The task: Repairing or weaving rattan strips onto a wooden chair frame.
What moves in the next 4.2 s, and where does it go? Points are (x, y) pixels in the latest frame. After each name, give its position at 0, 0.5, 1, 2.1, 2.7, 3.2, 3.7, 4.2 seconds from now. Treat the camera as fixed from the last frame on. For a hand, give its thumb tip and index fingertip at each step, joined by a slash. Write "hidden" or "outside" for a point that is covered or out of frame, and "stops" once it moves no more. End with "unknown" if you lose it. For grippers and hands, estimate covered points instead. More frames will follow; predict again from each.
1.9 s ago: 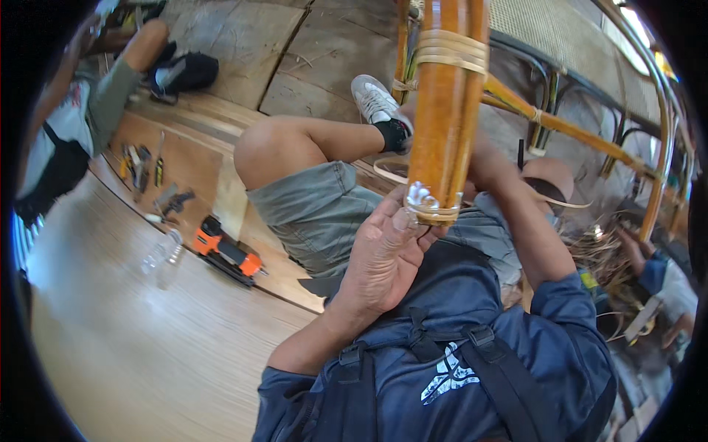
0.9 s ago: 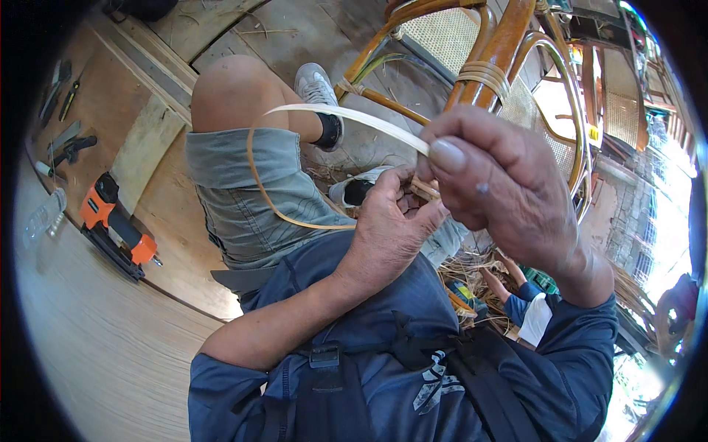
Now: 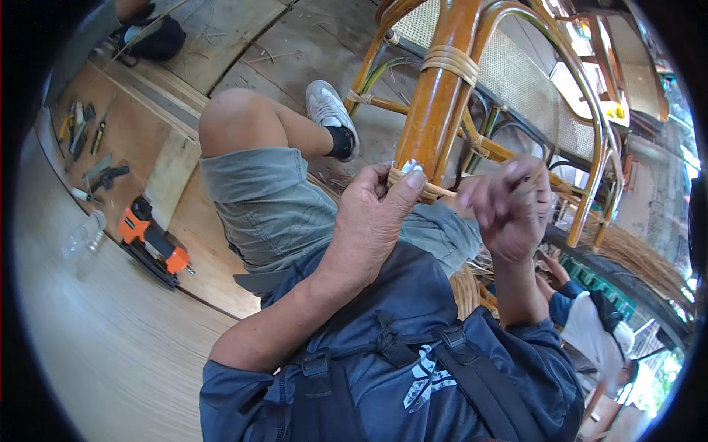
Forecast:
thin rattan strip: (437, 190) (445, 202) (430, 187) (451, 200) (348, 141) (285, 118) (532, 162) (406, 225)
left hand: (420, 177)/(412, 171) (386, 167)/(389, 165) (371, 172)/(383, 164) (377, 181)/(362, 165) (409, 195)/(392, 165) (427, 196)/(412, 165) (374, 176)/(391, 163) (345, 173)/(377, 161)
right hand: (526, 191)/(501, 168) (477, 223)/(480, 202) (472, 196)/(470, 197) (354, 157)/(335, 152) (482, 129)/(468, 125) (291, 134)/(306, 134) (626, 174)/(622, 154) (409, 184)/(397, 181)

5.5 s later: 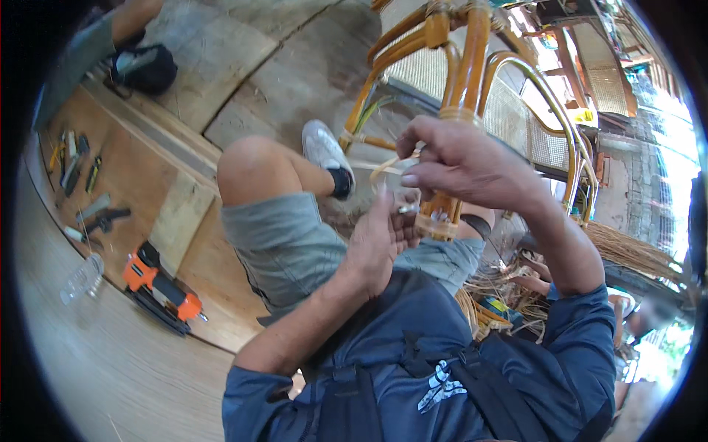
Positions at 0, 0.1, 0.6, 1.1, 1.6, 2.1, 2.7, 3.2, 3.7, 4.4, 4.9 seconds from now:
thin rattan strip: (385, 168) (400, 211) (198, 250) (318, 244) (443, 211) (442, 225) (432, 224) (424, 227) (407, 219) (389, 176) (399, 171)
left hand: (387, 191)/(416, 203) (389, 192)/(416, 200) (403, 230)/(413, 222) (406, 210)/(419, 212) (408, 200)/(428, 202) (408, 201)/(421, 208) (412, 211)/(412, 204) (409, 212)/(407, 212) (427, 211)/(387, 192) (422, 174)/(380, 145) (420, 169)/(387, 158)
right hand: (413, 175)/(409, 157) (416, 192)/(408, 174) (314, 206)/(284, 175) (426, 196)/(436, 182) (474, 219)/(481, 206) (470, 239)/(474, 228) (459, 231)/(456, 225) (439, 228)/(435, 225) (412, 215)/(403, 208) (457, 326)/(458, 324) (433, 335)/(437, 330)

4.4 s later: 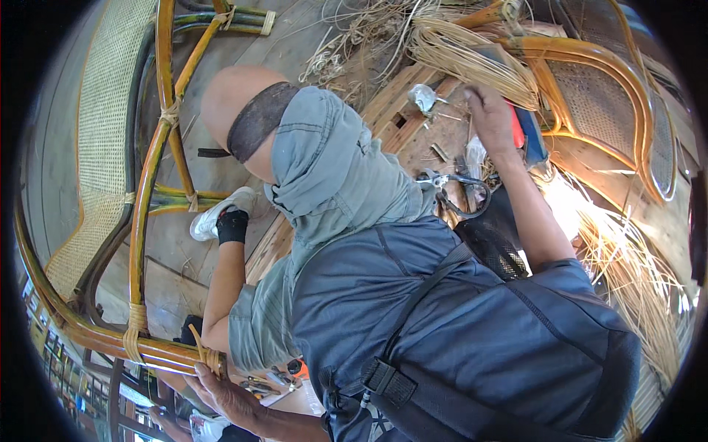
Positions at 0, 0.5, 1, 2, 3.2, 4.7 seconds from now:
thin rattan strip: (201, 345) (194, 340) (191, 336) (196, 333) (195, 329) (213, 334)
small glue applicator stick: (446, 102) (446, 102) (441, 115) (316, 216) (199, 300) (212, 301)
left hand: (191, 364)/(188, 354) (188, 360)/(192, 352) (188, 356)/(188, 347) (189, 353)/(190, 342) (187, 350)/(188, 335) (205, 357)/(199, 339)
right hand: (468, 96)/(468, 87) (467, 124)/(464, 113) (447, 121)/(449, 117) (354, 215)/(343, 208) (224, 293)/(224, 284) (230, 292)/(226, 286)

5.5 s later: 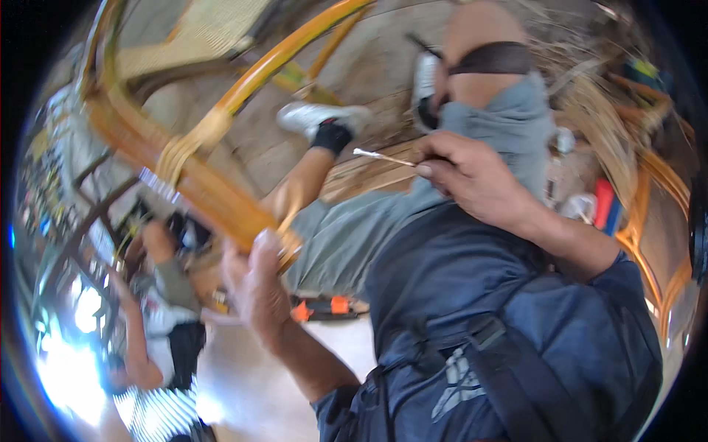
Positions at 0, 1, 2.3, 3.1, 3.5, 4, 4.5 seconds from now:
thin rattan strip: (289, 223) (263, 220) (274, 313) (301, 203) (286, 208) (285, 215) (291, 214)
small glue applicator stick: (387, 158) (564, 147) hidden outside (377, 168) (328, 163) (320, 169)
left hand: (258, 236)/(257, 223) (233, 240)/(238, 228) (291, 221)/(264, 196) (285, 224)/(265, 197) (265, 220)/(256, 198) (265, 222)/(256, 197) (276, 223)/(268, 200)
right hand: (426, 160)/(420, 156) (576, 152)/(574, 152) (245, 199)/(221, 194) outside (411, 166)/(403, 156) (354, 171)/(355, 163) (351, 174)/(354, 165)

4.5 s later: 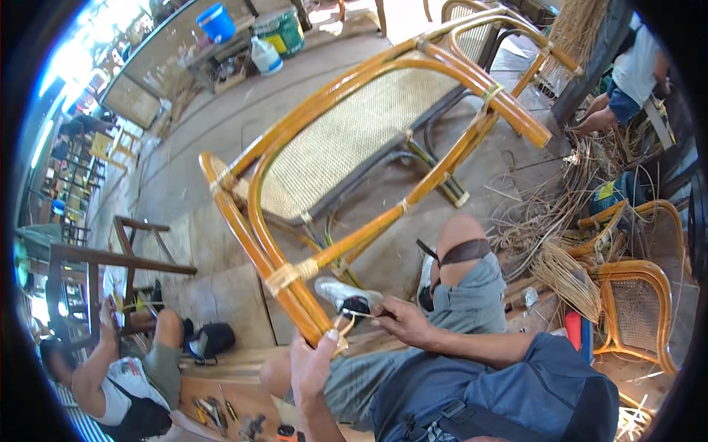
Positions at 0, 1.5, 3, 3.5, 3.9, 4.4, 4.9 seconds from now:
thin rattan strip: (345, 328) (326, 338) (317, 367) (324, 348) (329, 344) stops
left hand: (335, 331)/(328, 319) (327, 333)/(312, 328) (329, 338)/(304, 331) (322, 334)/(277, 323) (315, 341)/(274, 323) (342, 389)/(331, 366) (402, 341)/(393, 336)
right hand: (379, 320)/(382, 315) (294, 354)/(295, 369) (264, 354)/(251, 345) (349, 356)/(325, 347) (364, 357)/(334, 342) (397, 304)/(399, 283) (495, 328)/(499, 324)

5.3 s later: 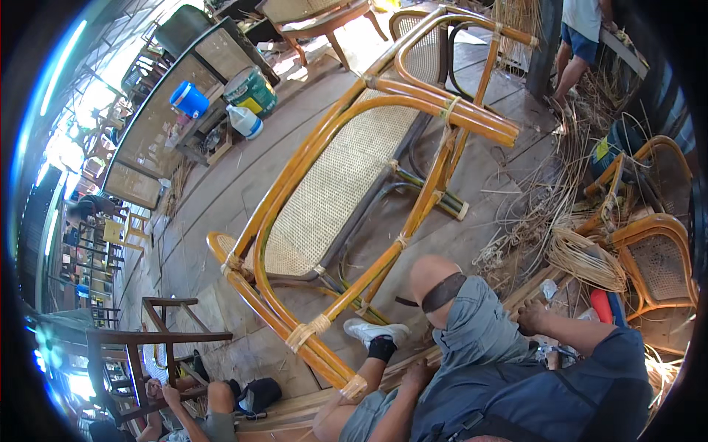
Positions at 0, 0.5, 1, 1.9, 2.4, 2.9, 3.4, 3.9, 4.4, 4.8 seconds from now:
thin rattan strip: (353, 388) (353, 388) (353, 388) (353, 388) (328, 402) (348, 390) (348, 389) (351, 385) (348, 387) (352, 383)
hammer with wrapped handle: hidden hidden hidden hidden (541, 325) (413, 359) (422, 350) (428, 396) (410, 424) (412, 400)
left hand: (439, 363)/(425, 361) (373, 373)/(377, 365) (380, 387)/(378, 379) (362, 400)/(358, 383) (305, 404)/(305, 391) (305, 402)/(311, 412) (298, 403)/(309, 417) (290, 394)/(301, 406) (281, 396)/(296, 411) (285, 395)/(303, 410)
right hand: (519, 326)/(523, 321) (558, 347)/(562, 341) (567, 342)/(567, 335) (540, 354)/(537, 355) (547, 275)/(539, 275) (420, 372)/(420, 357) (408, 355)/(419, 353) (397, 365)/(399, 380) (385, 367)/(384, 382) (381, 369)/(384, 383)

